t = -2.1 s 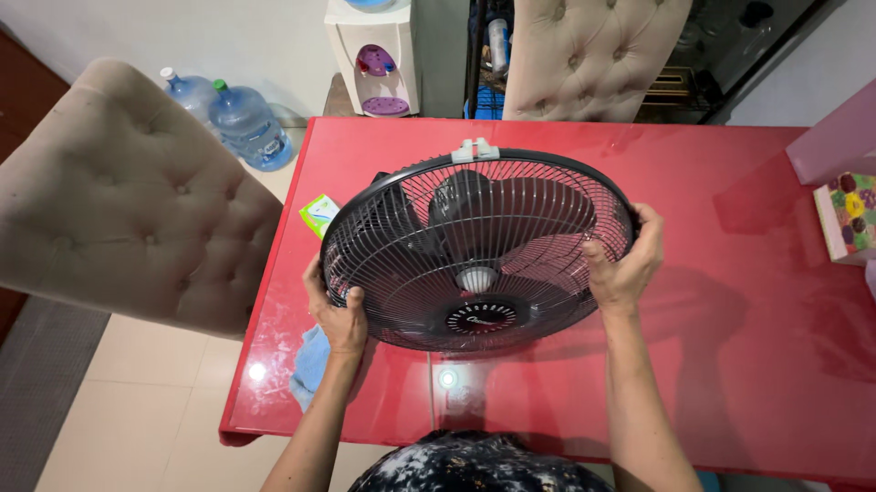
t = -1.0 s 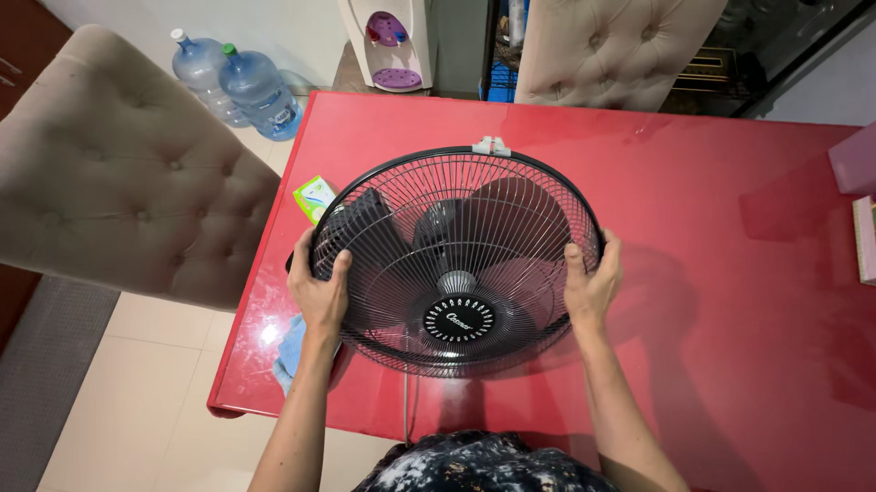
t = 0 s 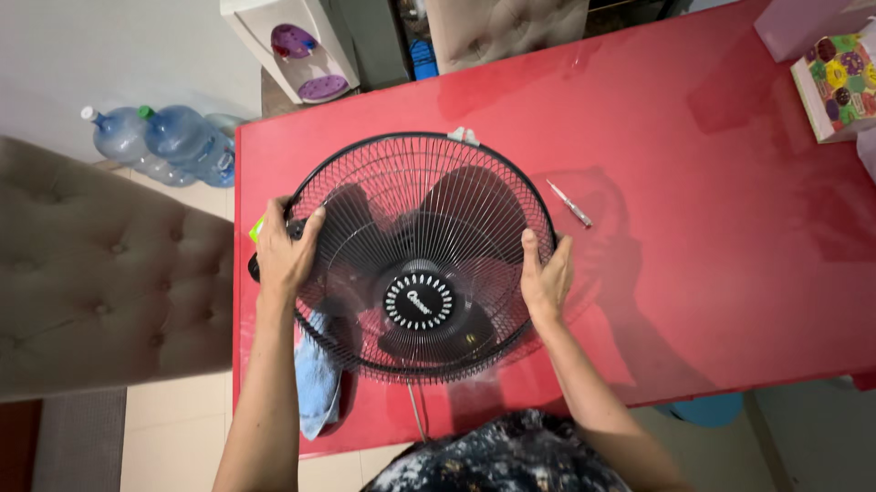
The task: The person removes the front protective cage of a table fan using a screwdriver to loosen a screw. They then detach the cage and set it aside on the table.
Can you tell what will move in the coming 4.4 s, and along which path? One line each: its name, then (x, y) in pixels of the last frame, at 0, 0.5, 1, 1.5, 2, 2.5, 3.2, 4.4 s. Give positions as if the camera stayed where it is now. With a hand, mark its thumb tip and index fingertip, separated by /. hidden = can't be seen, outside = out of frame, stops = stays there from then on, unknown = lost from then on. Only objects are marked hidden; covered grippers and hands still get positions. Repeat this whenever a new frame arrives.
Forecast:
black table fan: (419, 251) (404, 266) (403, 258) (412, 255) (408, 257) (410, 253) (402, 264) (399, 260)
black wire front fan grille: (419, 276) (404, 294) (402, 287) (417, 282) (412, 284) (414, 279) (406, 292) (403, 283)
left hand: (321, 215)/(291, 205) (454, 200)/(406, 134) (347, 210)/(299, 195) (338, 246)/(270, 217) (331, 246)/(268, 223) (342, 241)/(277, 219) (277, 316)/(244, 318) (285, 326)/(274, 324)
right hand: (526, 229)/(564, 229) (510, 251)/(542, 247) (515, 253)/(545, 246) (511, 252)/(542, 234) (487, 256)/(538, 230) (490, 250)/(539, 225) (475, 233)/(530, 191) (472, 226)/(512, 193)

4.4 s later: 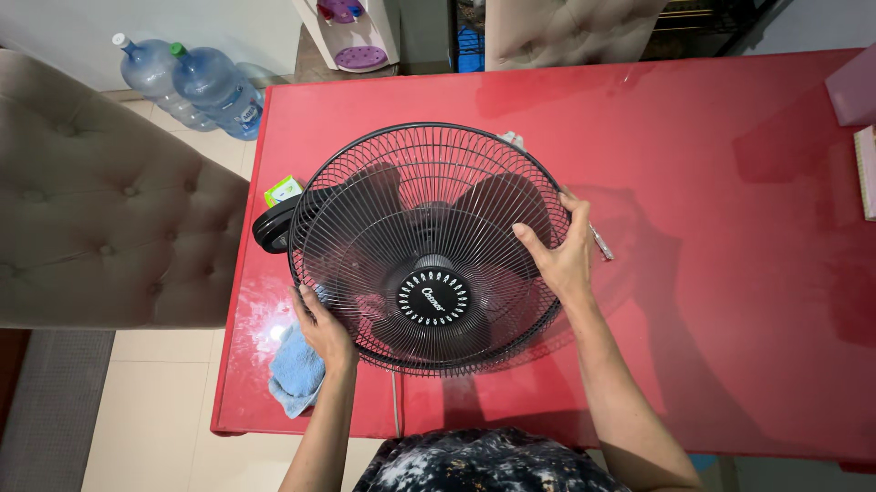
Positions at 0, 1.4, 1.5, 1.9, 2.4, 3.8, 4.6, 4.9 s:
left hand: (304, 290)/(290, 286) (295, 282)/(273, 272) (298, 278)/(279, 273) (303, 275)/(301, 272) (309, 246)/(281, 249) (482, 139)/(457, 125) (451, 243)/(398, 164) (439, 221)/(371, 142)
right hand: (515, 227)/(561, 200) (508, 215)/(553, 166) (509, 212)/(553, 167) (508, 205)/(544, 171) (508, 201)/(542, 167) (491, 214)/(545, 162) (498, 211)/(540, 180) (569, 242)/(571, 240)

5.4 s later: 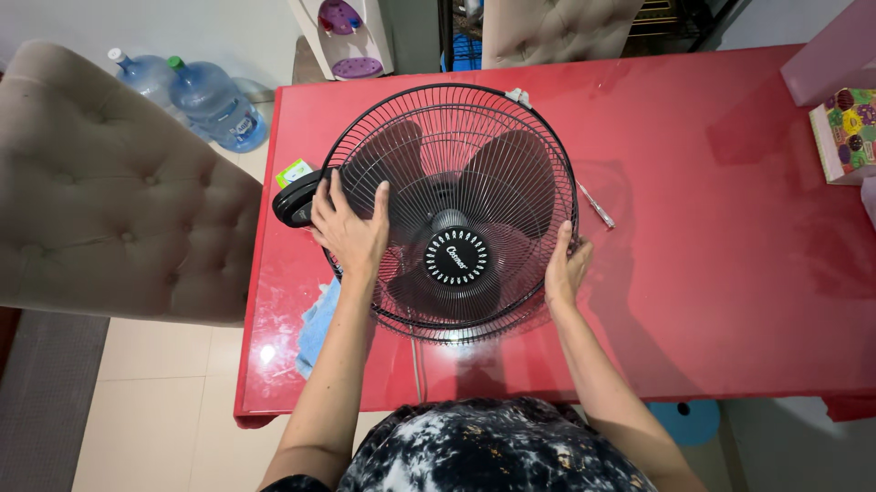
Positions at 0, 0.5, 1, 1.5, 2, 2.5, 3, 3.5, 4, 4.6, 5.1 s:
black table fan: (446, 212) (461, 202) (458, 203) (455, 208) (452, 208) stops
black wire front fan grille: (453, 232) (469, 214) (463, 217) (461, 221) (455, 222) stops
left hand: (391, 188)/(335, 168) (430, 146)/(371, 119) (431, 141)/(372, 117) (428, 147)/(367, 117) (425, 143)/(366, 115) (423, 143)/(364, 116) (413, 142)/(359, 123) (419, 136)/(361, 118) (368, 148)/(338, 122) (385, 139)/(350, 115) (384, 150)/(328, 119)
right hand: (567, 225)/(568, 242) (583, 223)/(578, 237) (563, 235)/(577, 241) (565, 225)/(589, 216) (542, 230)/(578, 225) (541, 225)/(574, 225) (533, 220)/(572, 224) (541, 216)/(585, 194) (537, 211)/(578, 192) (545, 211)/(579, 194) (536, 207)/(581, 190)

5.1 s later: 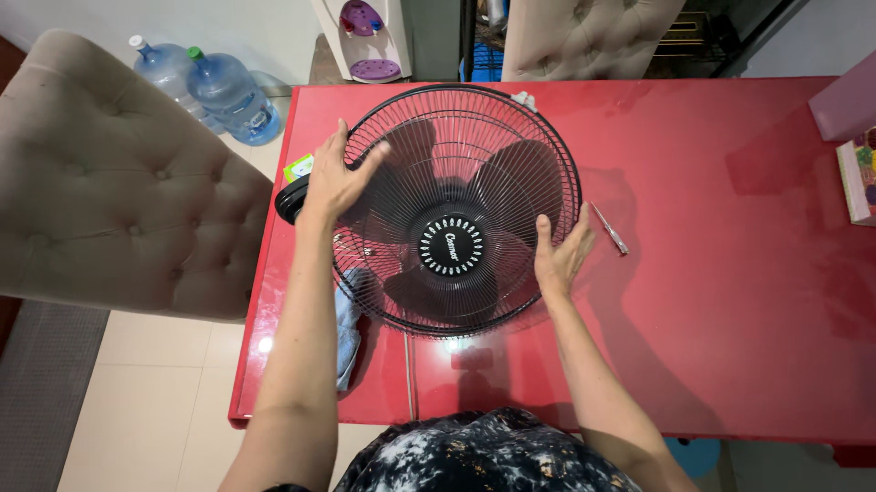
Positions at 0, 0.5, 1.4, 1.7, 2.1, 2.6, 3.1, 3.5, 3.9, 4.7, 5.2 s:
black table fan: (452, 209) (452, 210) (445, 263) (439, 300) (434, 299) (435, 297) (430, 295) (429, 293) (430, 291) (431, 283) (430, 276)
black wire front fan grille: (452, 225) (453, 229) (455, 283) (450, 329) (446, 328) (445, 327) (441, 322) (436, 311) (438, 313) (441, 308) (433, 305)
left hand: (390, 154)/(337, 119) (391, 156)/(336, 117) (373, 223)/(318, 206) (353, 240)/(308, 219) (455, 259)/(454, 166) (429, 248)/(383, 205) (428, 263)/(380, 214) (431, 237)/(379, 183) (432, 243)/(386, 176) (443, 239)/(403, 168) (451, 223)/(417, 168)
right hand: (539, 219)/(586, 205) (538, 222)/(576, 202) (545, 255)/(581, 218) (542, 296)/(581, 240) (534, 289)/(567, 245) (531, 281)/(573, 258) (536, 271)/(568, 256) (533, 259)/(568, 251) (517, 262)/(563, 241) (535, 249)/(566, 236) (530, 275)/(561, 243)

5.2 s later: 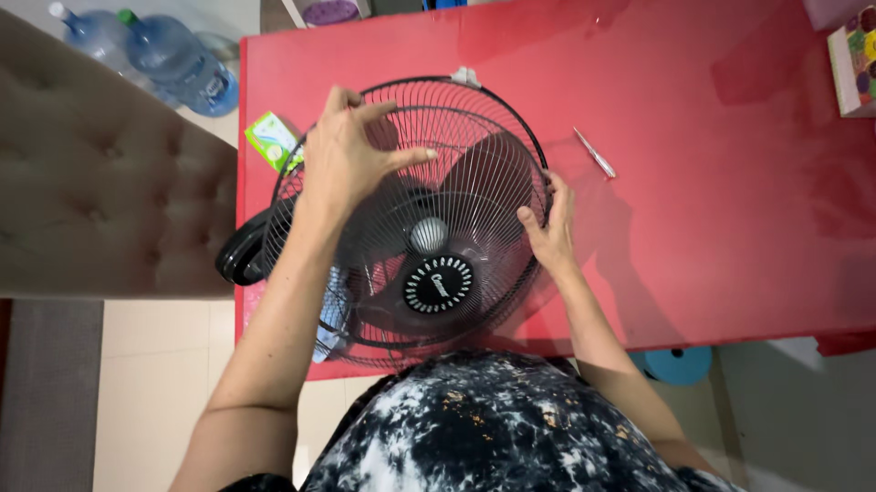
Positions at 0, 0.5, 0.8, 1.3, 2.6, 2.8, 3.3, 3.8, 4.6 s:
black table fan: (418, 221) (415, 206) (412, 202) (413, 223) (410, 232) (409, 229) (410, 227) (411, 232) (417, 225)
black wire front fan grille: (424, 251) (424, 227) (422, 222) (423, 240) (419, 262) (419, 258) (418, 250) (418, 256) (423, 251)
left hand: (431, 160)/(387, 104) (414, 124)/(366, 85) (418, 123)/(374, 77) (413, 128)/(374, 94) (412, 166)/(375, 138) (413, 171)/(381, 133) (419, 142)/(386, 111) (420, 148)/(388, 87) (454, 171)/(421, 105)
right hand: (521, 210)/(549, 173) (518, 179)/(547, 130) (515, 175)/(547, 129) (509, 186)/(538, 142) (506, 212)/(531, 176) (507, 209)/(531, 174) (510, 192)/(533, 170) (508, 202)/(539, 158) (513, 169)/(512, 158)

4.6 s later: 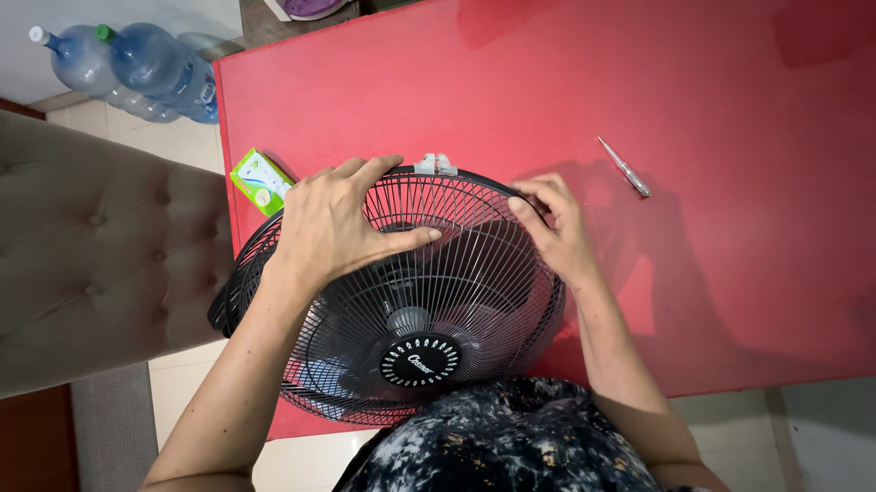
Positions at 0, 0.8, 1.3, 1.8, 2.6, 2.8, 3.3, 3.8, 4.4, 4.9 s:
black table fan: (405, 291) (399, 277) (397, 276) (401, 276) (396, 273) (396, 274) (397, 274) (394, 275) (394, 281) (391, 293)
black wire front fan grille: (415, 321) (408, 308) (407, 308) (411, 308) (411, 304) (409, 303) (403, 306) (403, 307) (404, 313) (400, 328)
left hand: (436, 240)/(391, 160) (412, 252)/(362, 223) (395, 245)/(341, 205) (355, 296)/(264, 253) (355, 259)/(259, 203) (349, 251)/(260, 197) (334, 252)/(254, 214) (337, 250)/(257, 216) (343, 256)/(245, 220) (363, 190)/(363, 152)
right hand: (511, 204)/(510, 188) (500, 188)/(504, 180) (500, 184)/(509, 179) (483, 268)/(502, 194) (491, 237)/(518, 184) (481, 234)/(514, 168) (465, 235)/(491, 171) (470, 228)/(493, 179) (472, 222)/(496, 165) (487, 198)/(492, 180)

